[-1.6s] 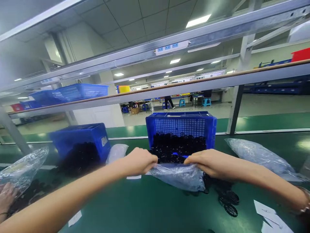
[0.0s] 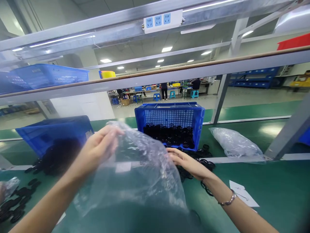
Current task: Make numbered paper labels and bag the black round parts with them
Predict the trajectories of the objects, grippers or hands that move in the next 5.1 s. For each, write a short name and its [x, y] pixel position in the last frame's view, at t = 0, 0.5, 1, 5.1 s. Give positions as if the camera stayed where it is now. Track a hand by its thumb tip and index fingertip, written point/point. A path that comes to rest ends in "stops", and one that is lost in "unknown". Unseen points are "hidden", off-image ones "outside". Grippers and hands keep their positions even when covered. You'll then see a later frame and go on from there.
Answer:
clear plastic bag: [138, 176] [146, 188] [153, 197] [182, 198]
right hand: [171, 153]/[165, 151] [198, 217]/[191, 203] [199, 224]/[194, 213] unknown

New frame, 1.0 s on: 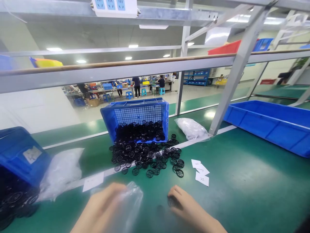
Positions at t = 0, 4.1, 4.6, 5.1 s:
clear plastic bag: [125, 208] [157, 192] [190, 197] [194, 196]
white paper label: [202, 170] hidden [164, 206] [180, 215]
left hand: [124, 192]/[130, 191] [214, 209]/[208, 186] [160, 188]/[156, 164] [185, 204]/[184, 188]

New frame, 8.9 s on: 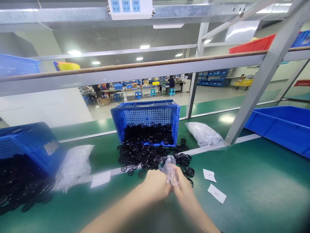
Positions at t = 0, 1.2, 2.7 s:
left hand: [168, 185]/[167, 193] [164, 173]/[166, 174] [168, 197]/[175, 183]
right hand: [172, 174]/[168, 167] [174, 202]/[166, 187] [177, 190]/[177, 186]

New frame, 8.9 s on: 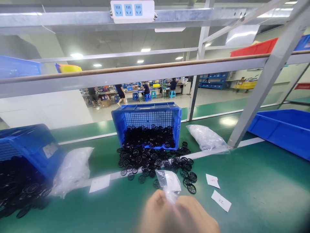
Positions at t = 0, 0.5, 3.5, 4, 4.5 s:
clear plastic bag: [170, 185] [175, 193] [242, 167] [242, 167] hidden
white paper label: [172, 181] [178, 192] hidden hidden hidden
crumpled clear plastic bag: hidden hidden [211, 140] [210, 142] [230, 187]
left hand: [174, 203]/[172, 203] [173, 207]/[171, 212] unknown

